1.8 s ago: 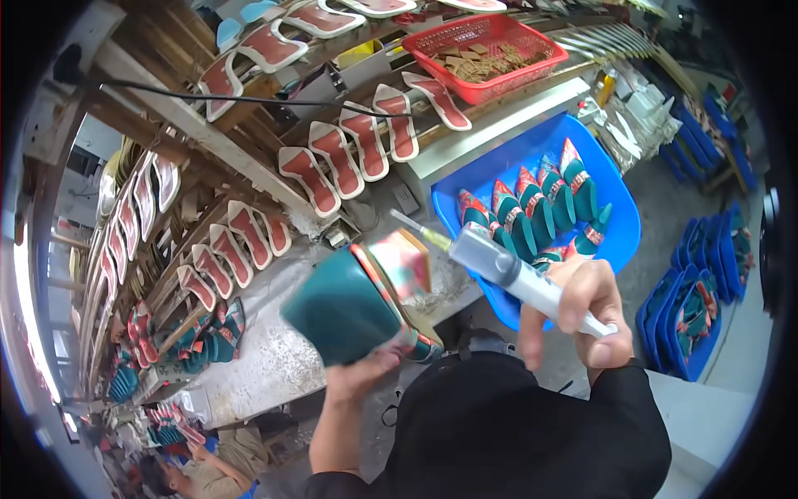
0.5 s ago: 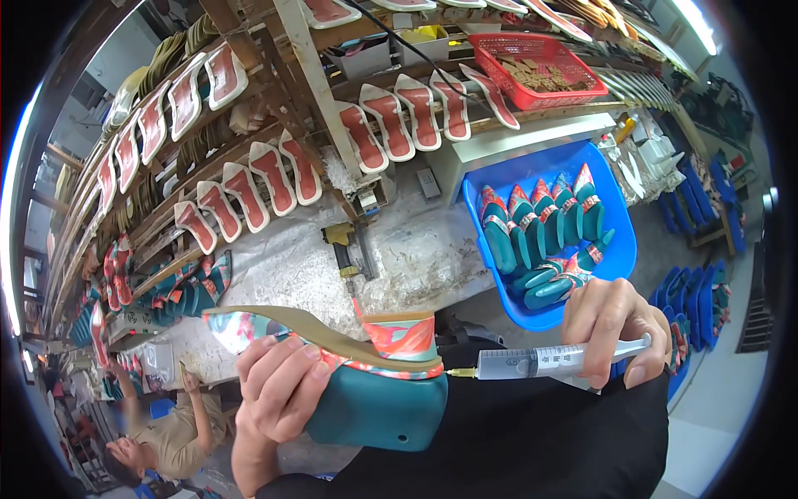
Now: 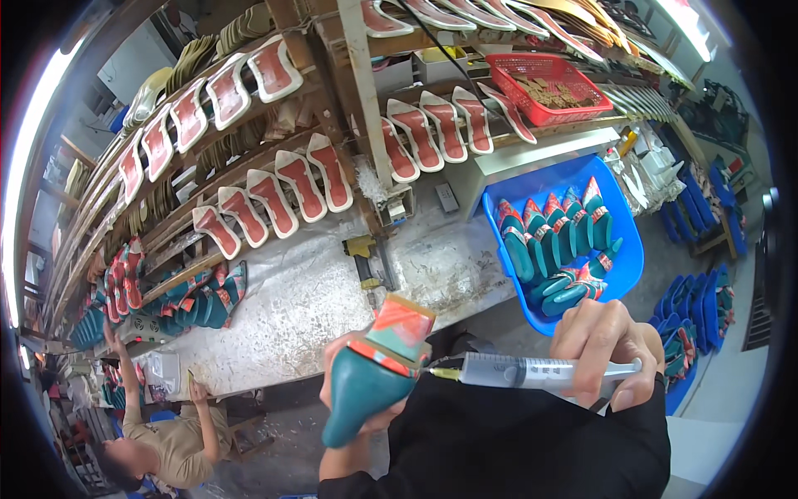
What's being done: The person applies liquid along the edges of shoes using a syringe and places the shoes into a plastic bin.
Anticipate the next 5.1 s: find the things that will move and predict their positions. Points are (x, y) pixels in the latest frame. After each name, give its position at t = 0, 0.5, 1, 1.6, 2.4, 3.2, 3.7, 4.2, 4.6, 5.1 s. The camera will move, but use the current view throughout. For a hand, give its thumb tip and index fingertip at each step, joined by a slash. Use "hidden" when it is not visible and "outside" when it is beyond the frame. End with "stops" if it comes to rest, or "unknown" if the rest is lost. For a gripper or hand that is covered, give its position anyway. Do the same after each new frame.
clear plastic syringe with needle: (536, 373) (470, 367) (454, 365) (449, 377) (455, 389) (449, 387) (454, 388) (459, 387) (461, 382) (462, 281)
floral heeled shoe on teal last: (374, 372) (355, 339) (342, 332) (325, 333) (305, 339) (306, 337) (302, 331) (299, 329) (301, 325) (318, 329)
left hand: (408, 376)/(385, 349) (391, 394)/(369, 322) (358, 378)/(354, 324) (325, 373)/(337, 321) (302, 379)/(310, 321) (271, 348)/(277, 318) (259, 337)/(261, 314) (252, 333)/(254, 311) (253, 329)/(256, 307) (300, 342)/(307, 304)
right hand: (612, 405)/(582, 402) (536, 425)/(503, 409) (511, 420)/(481, 402) (510, 429)/(474, 414) (517, 434)/(483, 422) (503, 433)/(474, 420) (505, 431)/(477, 419) (509, 428)/(483, 415) (511, 423)/(488, 408) (492, 393)/(480, 320)

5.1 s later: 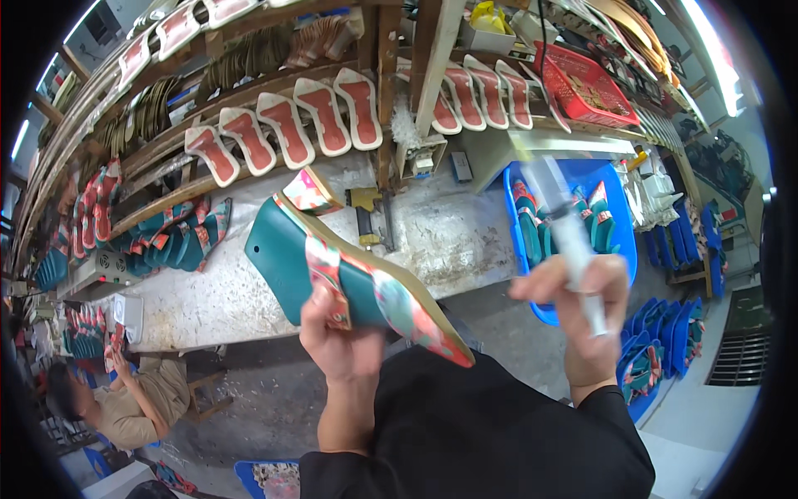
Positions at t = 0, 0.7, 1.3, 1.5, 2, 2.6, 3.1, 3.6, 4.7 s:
clear plastic syringe with needle: (569, 235) (532, 260) (541, 182) (537, 189) (580, 298) (542, 309) (536, 301) (543, 301) (531, 318)
floral heeled shoe on teal last: (343, 277) (364, 276) (471, 250) (473, 262) (441, 281) (435, 277) (431, 268) (430, 267) (417, 285)
left hand: (319, 292)/(330, 244) (327, 284)/(342, 241) (452, 313)/(462, 291) (474, 298)/(450, 245) (461, 323)/(411, 213) (449, 328)/(402, 205) (454, 321)/(402, 202) (452, 324)/(394, 204) (452, 302)/(366, 185)
right hand: (589, 363)/(582, 280) (509, 371)/(524, 306) (490, 235)/(518, 193) (489, 238)/(513, 198) (603, 391)/(592, 358) (560, 384)/(556, 362) (556, 376)/(552, 356) (569, 377)/(562, 350) (581, 379)/(559, 354)

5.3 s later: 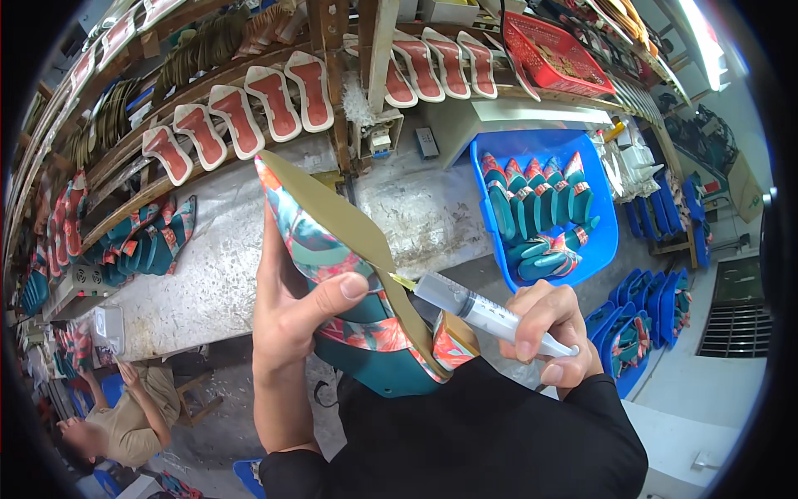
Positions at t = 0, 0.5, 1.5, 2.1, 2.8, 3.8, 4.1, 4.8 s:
clear plastic syringe with needle: (487, 314) (480, 313) (541, 309) (632, 257) (625, 242) (327, 214) (304, 205) (563, 248)
floral heeled shoe on teal last: (353, 284) (350, 279) (402, 228) (562, 197) (530, 187) stops
floral heeled shoe on teal last: hidden hidden hidden hidden hidden (181, 235) (199, 249) (332, 277)
left hand: (368, 282)/(303, 181) (336, 253)/(294, 185) (403, 196)/(346, 144) (573, 179)/(540, 133) (524, 184)/(516, 161) (160, 241)/(171, 234) (173, 271)/(185, 257) (340, 331)/(310, 236)
right hand: (546, 379)/(521, 354) (537, 376)/(513, 352) (598, 352)/(573, 336) (657, 282)/(640, 271) (651, 269)/(631, 255) (345, 223)/(348, 213) (323, 228)/(327, 209) (673, 324)/(628, 292)

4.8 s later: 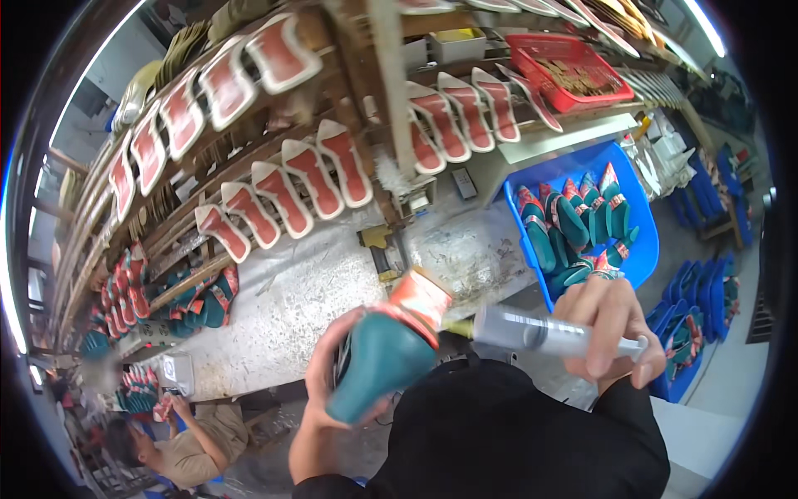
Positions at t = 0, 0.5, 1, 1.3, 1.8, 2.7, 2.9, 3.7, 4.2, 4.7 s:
clear plastic syringe with needle: (549, 336) (629, 331) (619, 335) (606, 340) (552, 401) (402, 417) (403, 412) (415, 409) (428, 407) (446, 409)
floral heeled shoe on teal last: (384, 353) (504, 373) (474, 388) (429, 396) (386, 423) (314, 395) (315, 387) (313, 384) (313, 376) (304, 372)
left hand: (394, 389)/(364, 328) (495, 384)/(528, 372) (470, 398)/(502, 387) (413, 409)/(435, 403) (393, 401)/(337, 403) (365, 439)/(315, 360) (356, 436)/(315, 352) (327, 433)/(318, 339) (321, 426)/(318, 333) (319, 425)/(307, 331)
right hand: (647, 387)/(594, 373) (685, 335)/(665, 344) (674, 340)/(655, 348) (667, 342)/(648, 350) (633, 406)/(606, 419) (479, 461)/(439, 455) (477, 460)/(437, 451) (477, 458)/(443, 448) (490, 458)/(460, 445) (507, 456)/(473, 446)

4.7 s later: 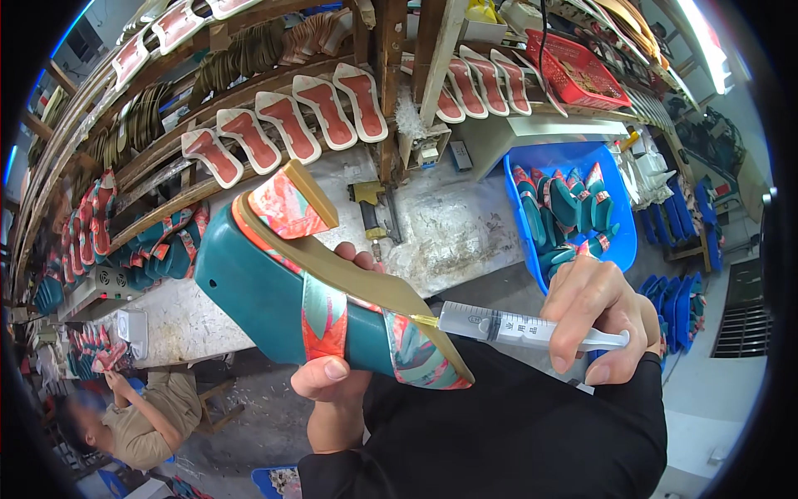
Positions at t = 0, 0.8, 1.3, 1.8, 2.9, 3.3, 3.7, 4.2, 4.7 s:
clear plastic syringe with needle: (516, 329) (517, 340) (514, 343) (515, 343) (496, 179) (497, 177) (548, 295) (513, 306) (516, 294)
floral heeled shoe on teal last: (318, 293) (305, 289) (311, 285) (301, 280) (418, 253) (447, 249) (422, 271) (407, 277) (402, 268)
left hand: (335, 369)/(325, 242) (308, 343)/(281, 243) (282, 315)/(271, 243) (254, 297)/(258, 247) (372, 278)/(398, 255) (451, 274)/(417, 223) (448, 319)/(387, 213) (439, 330)/(367, 220) (436, 326)/(358, 212)
right hand: (588, 378)/(560, 366) (579, 394)/(555, 383) (573, 393)/(549, 380) (575, 390)/(549, 377) (446, 248)/(472, 198) (447, 238)/(473, 188) (570, 377)/(557, 352) (540, 385)/(525, 361) (553, 372)/(538, 348)

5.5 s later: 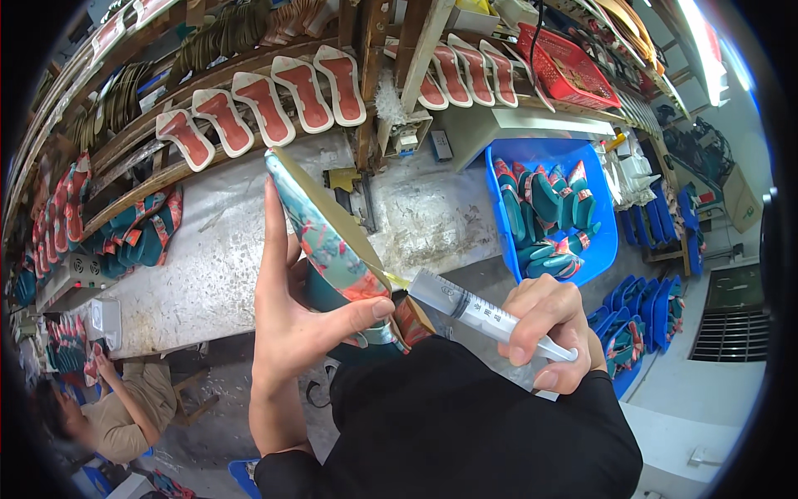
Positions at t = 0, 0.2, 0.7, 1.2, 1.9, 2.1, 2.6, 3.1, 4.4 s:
clear plastic syringe with needle: (483, 314) (479, 321) (467, 327) (476, 327) (601, 293) (629, 289) (651, 278) (649, 276) (629, 278)
floral heeled shoe on teal last: (343, 264) (337, 267) (338, 285) (346, 277) (528, 243) (580, 246) (627, 232) (620, 219) (525, 190)
left hand: (393, 304)/(279, 183) (380, 302)/(273, 186) (338, 278)/(298, 191) (330, 245)/(304, 182) (552, 220)/(481, 150) (603, 224)/(541, 164) (647, 216)/(598, 162) (640, 200)/(592, 150) (542, 180)/(522, 162)
right hand: (536, 383)/(511, 357) (530, 388)/(508, 364) (519, 390)/(495, 368) (531, 384)/(508, 361) (638, 337)/(625, 320) (654, 323)/(647, 308) (669, 307)/(667, 294) (668, 303)/(665, 292) (640, 305)/(629, 291)

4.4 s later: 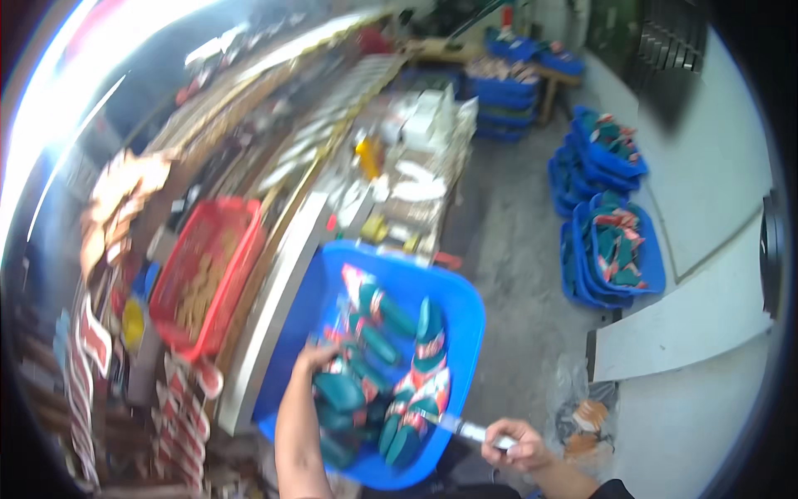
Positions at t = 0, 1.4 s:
clear plastic syringe with needle: (471, 430) outside
left hand: (344, 344)/(323, 339) outside
right hand: (512, 451)/(487, 439) outside

